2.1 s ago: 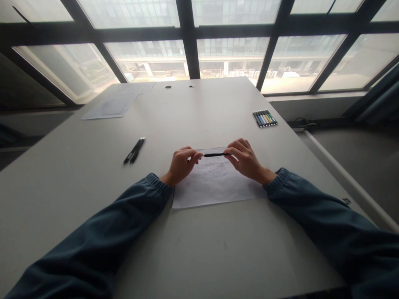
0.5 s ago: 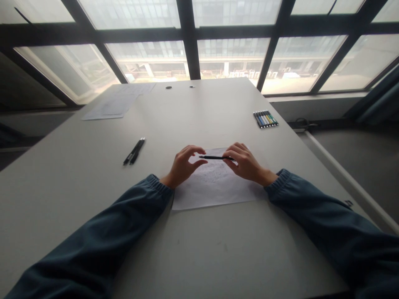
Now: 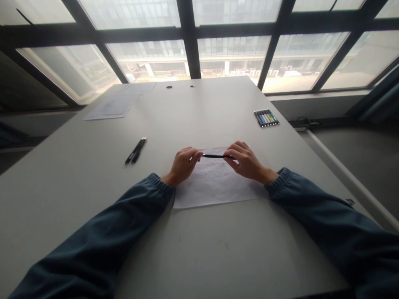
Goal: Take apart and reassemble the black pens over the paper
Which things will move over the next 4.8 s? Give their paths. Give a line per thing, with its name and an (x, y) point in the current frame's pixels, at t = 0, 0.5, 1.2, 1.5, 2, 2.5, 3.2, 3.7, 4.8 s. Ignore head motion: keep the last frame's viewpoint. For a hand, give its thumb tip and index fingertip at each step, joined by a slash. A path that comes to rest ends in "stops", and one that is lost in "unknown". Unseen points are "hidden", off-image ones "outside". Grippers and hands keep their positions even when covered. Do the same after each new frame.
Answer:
black pen: (220, 156) (220, 155) (220, 155) (221, 155) (221, 154) (221, 156) (221, 156) (222, 153) (223, 149)
left hand: (203, 152)/(198, 163) (206, 155)/(204, 155) (200, 151)/(199, 162) (204, 153)/(199, 162) (206, 155)/(205, 154) (203, 153)/(200, 162) (207, 156)/(204, 156) stops
right hand: (225, 159)/(225, 159) (226, 157)/(225, 158) (226, 157)/(225, 158) (226, 158)/(225, 158) (226, 157)/(225, 157) (226, 158)/(225, 158) (227, 158)/(224, 158) (226, 157)/(223, 153) (233, 143)/(231, 144)

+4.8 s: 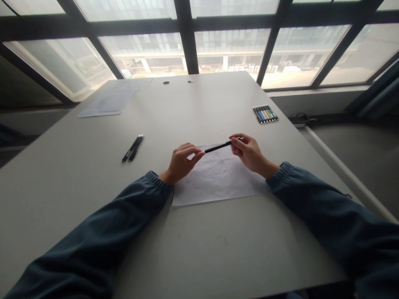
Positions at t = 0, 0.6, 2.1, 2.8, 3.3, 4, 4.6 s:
black pen: (221, 145) (241, 151) (242, 140) (221, 154) (219, 158) (227, 149) (221, 150)
left hand: (205, 154)/(202, 156) (193, 144)/(198, 154) (205, 156)/(208, 156) (207, 160)/(211, 159) (206, 160)/(211, 160) (207, 159)/(213, 157) (205, 152)/(203, 152)
right hand: (231, 140)/(230, 141) (251, 125)/(249, 142) (236, 137)/(236, 140) (203, 160)/(211, 161) (206, 163)/(211, 164) (213, 147)/(219, 154) (214, 147)/(212, 149)

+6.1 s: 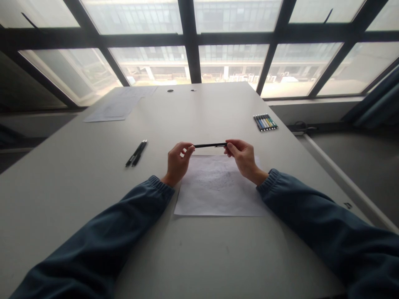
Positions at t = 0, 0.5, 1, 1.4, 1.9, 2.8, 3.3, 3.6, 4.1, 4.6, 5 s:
black pen: (211, 145) (210, 147) (232, 132) (257, 130) (256, 130) (254, 124) stops
left hand: (194, 146)/(193, 149) (193, 145)/(193, 148) (192, 147)/(190, 138) (195, 149)/(197, 142) (196, 150)/(198, 144) (194, 148)/(199, 144) (194, 148)/(199, 144) (194, 148)/(199, 144) (197, 151)/(201, 151) stops
right hand: (227, 142)/(226, 142) (227, 149)/(225, 151) (246, 138)/(245, 140) (265, 137)/(265, 140) (260, 138)/(261, 140) (259, 132)/(259, 133) (259, 131)/(260, 132) (259, 131)/(260, 132) (262, 132)/(263, 133) stops

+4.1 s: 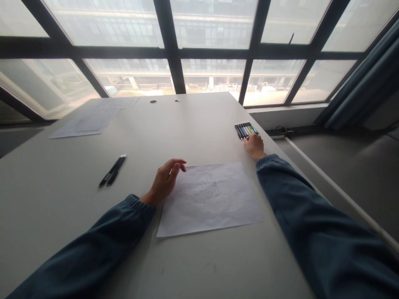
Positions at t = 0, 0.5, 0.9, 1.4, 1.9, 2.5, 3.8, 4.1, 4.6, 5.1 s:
left hand: (179, 164)/(185, 164) (181, 164)/(186, 164) (181, 164)/(186, 164) (182, 165)/(187, 165) (182, 164)/(187, 165) (182, 165)/(187, 165) (190, 173)/(194, 171) (190, 177)/(193, 174) (188, 177)/(191, 174) (180, 170)/(183, 169)
right hand: (245, 139)/(246, 141) (246, 138)/(248, 140) (244, 139)/(247, 141) (241, 139)/(245, 140) (242, 138)/(246, 140) (243, 138)/(245, 141) (248, 138)/(246, 140) (229, 148)/(224, 151) (217, 162)/(213, 165) (217, 163)/(214, 167)

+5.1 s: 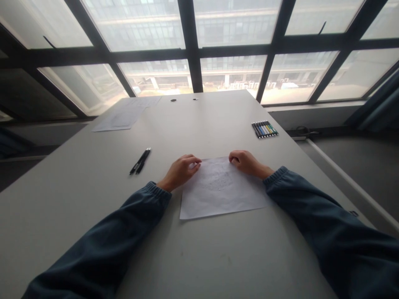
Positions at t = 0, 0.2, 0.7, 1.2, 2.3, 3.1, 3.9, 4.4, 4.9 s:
black pen: (138, 162) (138, 162) (141, 159) (139, 161) (213, 158) (217, 156) stops
left hand: (200, 164)/(202, 163) (174, 149)/(175, 148) (145, 153)/(144, 152) (143, 153)/(141, 148) (205, 162)/(200, 160) (202, 160)/(200, 156) stops
right hand: (235, 160)/(231, 164) (234, 160)/(231, 164) (234, 160)/(231, 164) (235, 161)/(231, 164) (233, 156)/(231, 159) (233, 155)/(235, 152) stops

